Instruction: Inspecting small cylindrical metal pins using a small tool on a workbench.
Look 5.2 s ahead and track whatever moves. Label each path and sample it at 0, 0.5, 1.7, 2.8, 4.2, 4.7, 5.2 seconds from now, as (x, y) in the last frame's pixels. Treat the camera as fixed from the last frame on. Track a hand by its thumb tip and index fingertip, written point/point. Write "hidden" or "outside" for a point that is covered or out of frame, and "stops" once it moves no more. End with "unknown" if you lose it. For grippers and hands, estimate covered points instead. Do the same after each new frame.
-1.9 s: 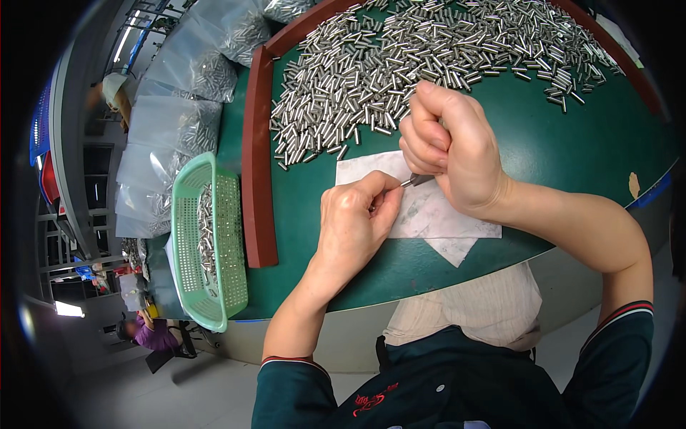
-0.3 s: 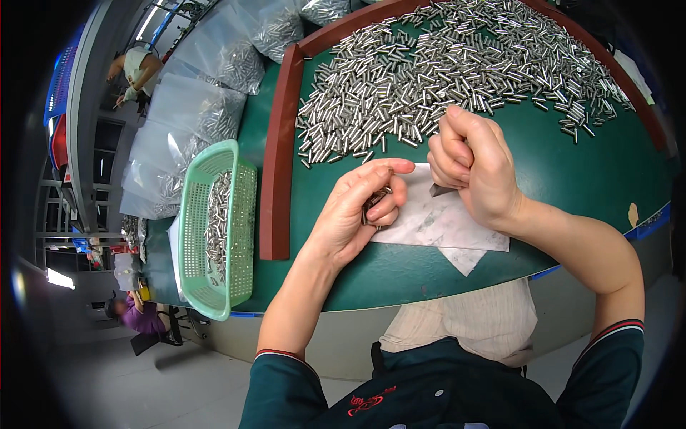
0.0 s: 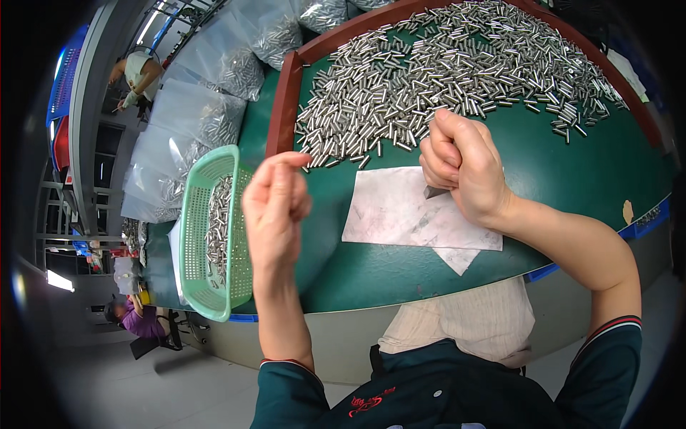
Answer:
small dark metal blade tool: (435, 191) (432, 194) (435, 190) hidden (430, 176) (426, 185) (423, 186)
left hand: (279, 162)/(303, 158) (164, 218)/(181, 211) (395, 181)/(390, 176) (379, 166)/(376, 156) (401, 189)/(396, 188) stops

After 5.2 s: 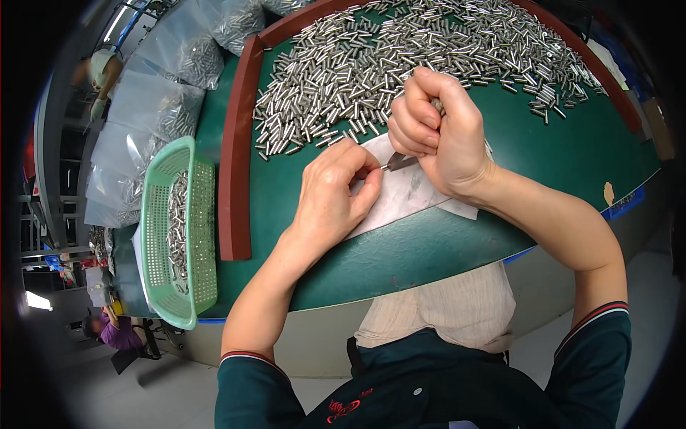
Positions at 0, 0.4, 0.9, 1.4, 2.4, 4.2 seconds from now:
small cylindrical metal pin: (383, 168) (385, 168) (381, 168) (323, 140) (386, 178) (382, 176)
left hand: (371, 173)/(365, 171) (373, 172)/(366, 172) (368, 169)/(364, 167) (308, 129)/(329, 132) (373, 181)/(361, 179) (372, 181)/(364, 179)

